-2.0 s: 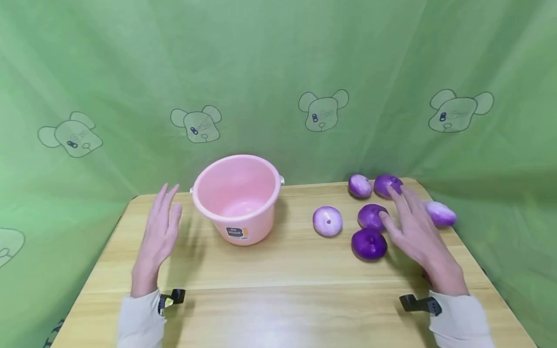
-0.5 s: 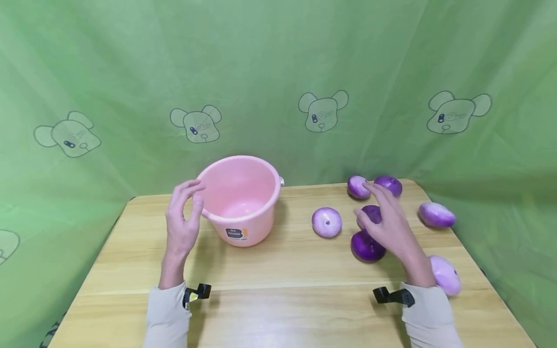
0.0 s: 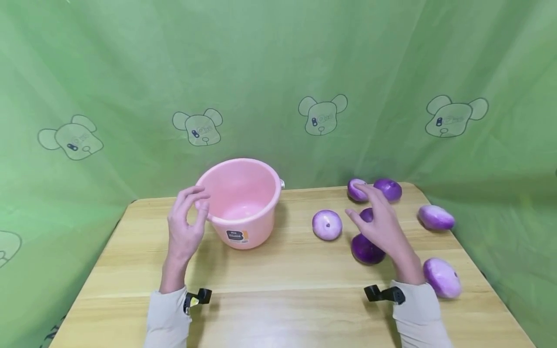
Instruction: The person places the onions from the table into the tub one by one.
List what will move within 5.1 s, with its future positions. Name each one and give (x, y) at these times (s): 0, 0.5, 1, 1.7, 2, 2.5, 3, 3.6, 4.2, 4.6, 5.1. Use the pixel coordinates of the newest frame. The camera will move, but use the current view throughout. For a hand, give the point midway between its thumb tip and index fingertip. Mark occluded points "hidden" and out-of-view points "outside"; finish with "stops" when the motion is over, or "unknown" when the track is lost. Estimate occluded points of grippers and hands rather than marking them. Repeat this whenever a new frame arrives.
left hand: (223, 199) (229, 203) (229, 208) (226, 215) (227, 213) (227, 214) stops
right hand: (364, 198) (357, 202) (349, 209) (343, 217) (339, 219) (334, 220) stops

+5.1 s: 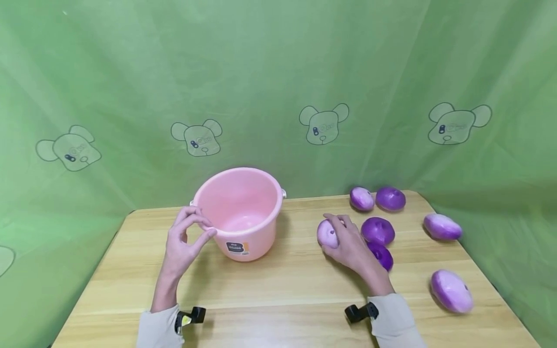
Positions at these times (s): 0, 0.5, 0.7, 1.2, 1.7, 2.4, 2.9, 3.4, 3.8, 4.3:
pale purple and white onion: (331, 233) (331, 232) (331, 231) (331, 229) (333, 226) (333, 221) (335, 216) (336, 212) (336, 213) (332, 209)
right hand: (338, 230) (336, 230) (337, 228) (337, 225) (339, 224) (340, 219) (341, 214) (342, 211) stops

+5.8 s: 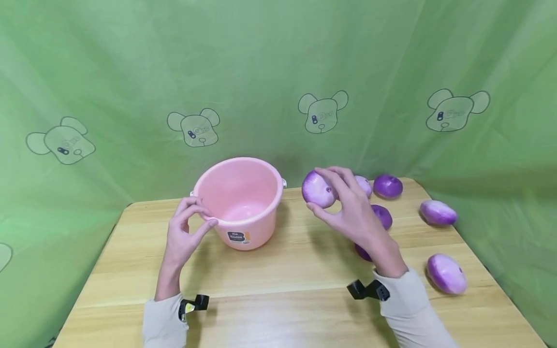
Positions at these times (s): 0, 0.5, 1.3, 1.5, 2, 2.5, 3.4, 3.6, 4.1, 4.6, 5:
pale purple and white onion: (319, 189) (311, 188) (301, 185) (299, 184) (290, 184) (280, 183) (265, 183) (262, 185) (257, 187) (254, 190) (252, 190)
right hand: (326, 189) (318, 187) (308, 184) (306, 183) (298, 183) (288, 183) (273, 183) (270, 185) (265, 187) (262, 191) (261, 191)

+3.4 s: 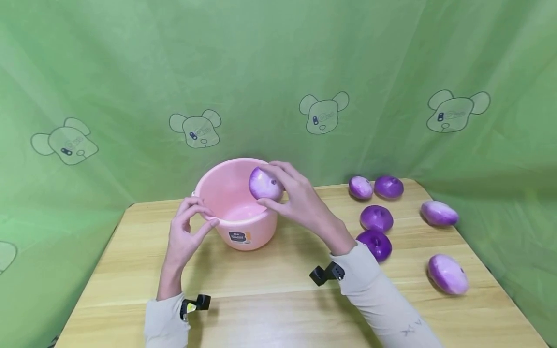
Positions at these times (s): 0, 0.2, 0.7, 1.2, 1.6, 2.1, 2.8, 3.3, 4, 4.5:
pale purple and white onion: (266, 184) (263, 186) (258, 188) (255, 190) (253, 190) (239, 202) (237, 212) stops
right hand: (274, 184) (271, 185) (266, 188) (263, 191) (262, 191) (264, 191) (266, 193) (272, 196) (288, 204) (298, 208)

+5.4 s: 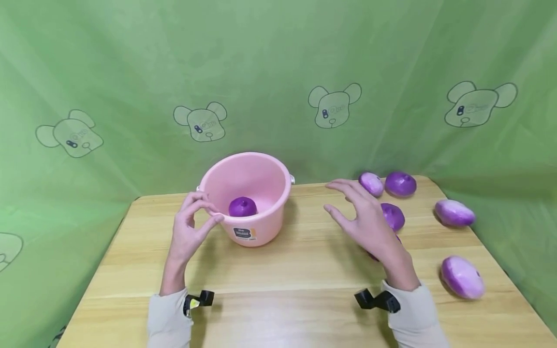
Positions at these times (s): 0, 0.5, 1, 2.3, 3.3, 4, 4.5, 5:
right hand: (339, 196) (361, 191) (380, 189) (393, 197) (389, 207) stops

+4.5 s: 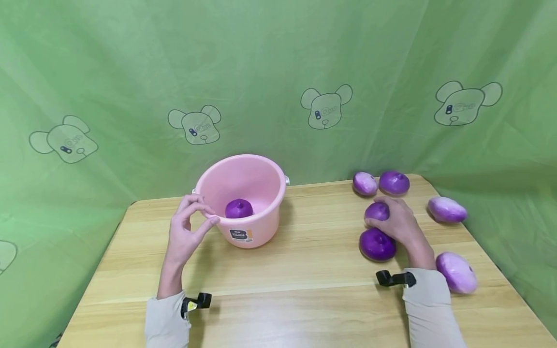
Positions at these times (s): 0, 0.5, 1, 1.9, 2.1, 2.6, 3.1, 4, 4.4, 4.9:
deep purple onion: (379, 214) (380, 211) (381, 208) (383, 203) (383, 204) (381, 203) (377, 200) (371, 198) (366, 197) (363, 195)
right hand: (383, 209) (384, 206) (385, 202) (388, 198) (388, 198) (386, 197) (383, 195) (377, 192) (371, 191) (367, 191)

